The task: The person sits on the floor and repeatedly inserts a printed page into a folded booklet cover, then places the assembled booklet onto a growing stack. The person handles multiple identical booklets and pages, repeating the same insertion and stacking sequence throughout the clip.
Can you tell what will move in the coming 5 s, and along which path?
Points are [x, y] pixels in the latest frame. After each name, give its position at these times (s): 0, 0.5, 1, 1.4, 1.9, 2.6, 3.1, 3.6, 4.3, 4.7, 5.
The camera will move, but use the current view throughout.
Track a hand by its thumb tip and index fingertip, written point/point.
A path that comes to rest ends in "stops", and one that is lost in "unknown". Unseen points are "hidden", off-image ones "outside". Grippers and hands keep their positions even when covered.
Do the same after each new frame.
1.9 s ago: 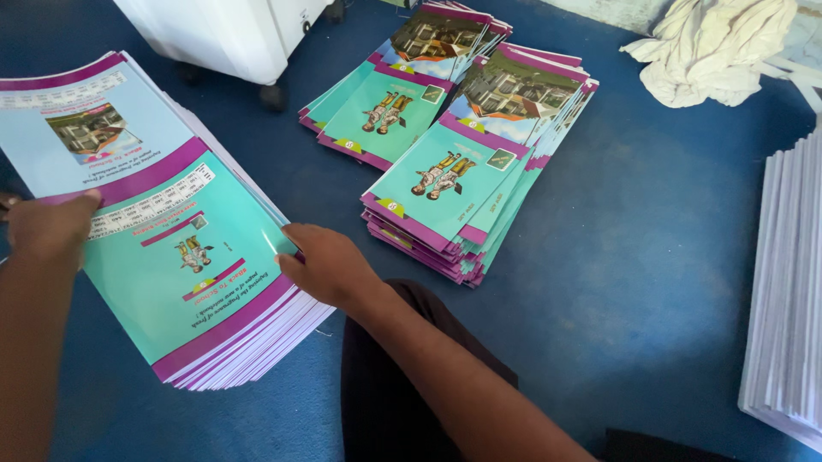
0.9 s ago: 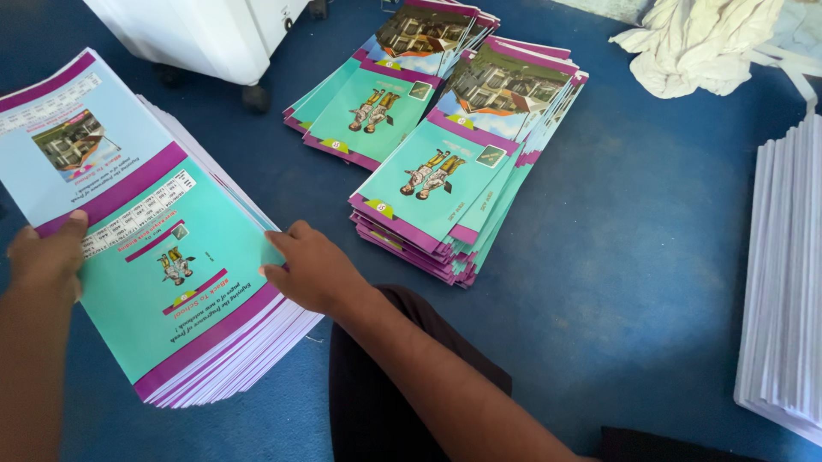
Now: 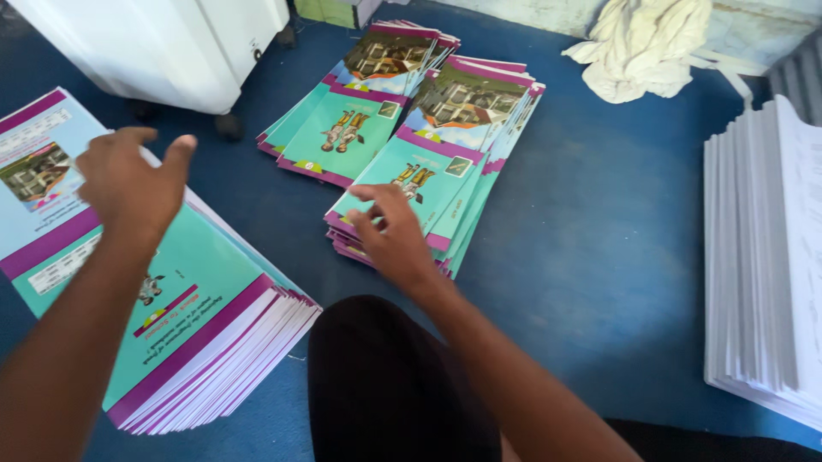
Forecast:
folded teal and purple booklet cover: [442, 148] [442, 148] [442, 148] [439, 148] [447, 152] [556, 134] [657, 140] [583, 210] [593, 212] [608, 214] [621, 209]
left hand: [188, 146]/[151, 137] [406, 155]/[386, 150] [461, 225]/[429, 192] [462, 237]/[431, 202] [470, 220]/[462, 212] [537, 186]/[534, 174] [606, 202]/[600, 207] [541, 256]/[545, 260] [546, 283]/[537, 251] [565, 293]/[558, 265] [581, 300]/[563, 265]
right hand: [352, 215]/[352, 193] [527, 251]/[523, 235] [622, 310]/[619, 295] [623, 314]/[622, 299] [625, 312]/[624, 296] [625, 315]/[624, 299] [644, 299]/[625, 292] [628, 310]/[621, 301] [640, 312]/[654, 293] [664, 311]/[669, 289] [689, 307]/[683, 282]

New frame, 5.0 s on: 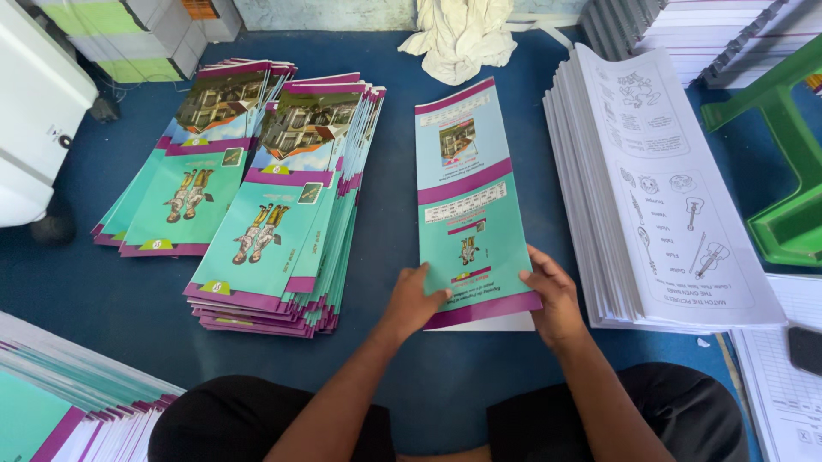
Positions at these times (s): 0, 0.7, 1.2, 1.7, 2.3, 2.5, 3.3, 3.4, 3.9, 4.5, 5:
folded teal and purple booklet cover: [467, 190] [461, 197] [457, 202] [428, 213] [437, 220] [439, 219] [447, 218] stops
folded white printed worksheet page: [667, 173] [667, 173] [667, 173] [667, 173] [667, 173] [667, 173] [667, 173] [667, 173] [658, 178] [649, 182] [641, 182]
left hand: [448, 292]/[426, 262] [474, 272]/[469, 262] [414, 251]/[423, 238] [352, 260]/[347, 243] [344, 271]/[328, 266] [344, 276]/[332, 267] [363, 269]/[348, 251] [364, 269]/[348, 252] [365, 265]/[351, 249] stops
right hand: [524, 272]/[519, 248] [478, 294]/[469, 265] [466, 319]/[470, 283] [483, 319]/[496, 278] [473, 325]/[514, 299] [478, 324]/[518, 298] [520, 266]/[534, 250] [539, 240]/[553, 223] [615, 228]/[627, 215] [595, 229]/[604, 225] [645, 234]/[690, 244]

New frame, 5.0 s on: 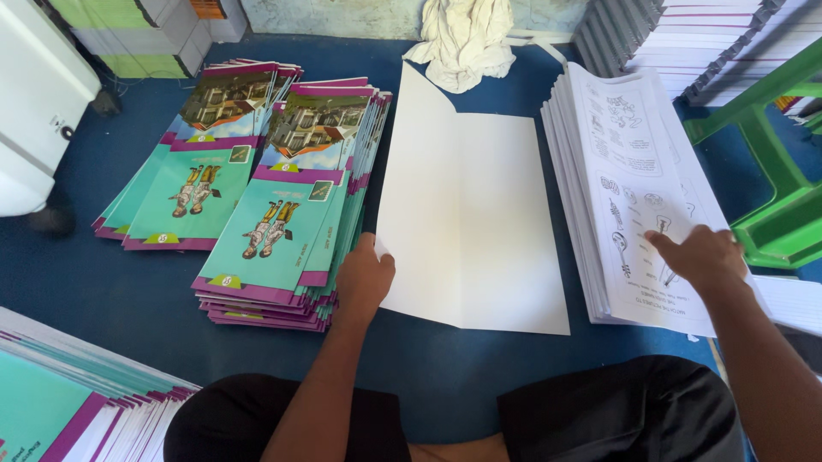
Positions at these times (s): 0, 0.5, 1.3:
folded white printed worksheet page: [640, 187] [627, 190] [621, 189]
right hand: [646, 236]/[687, 246] [638, 242]/[675, 255] [654, 236]/[666, 246]

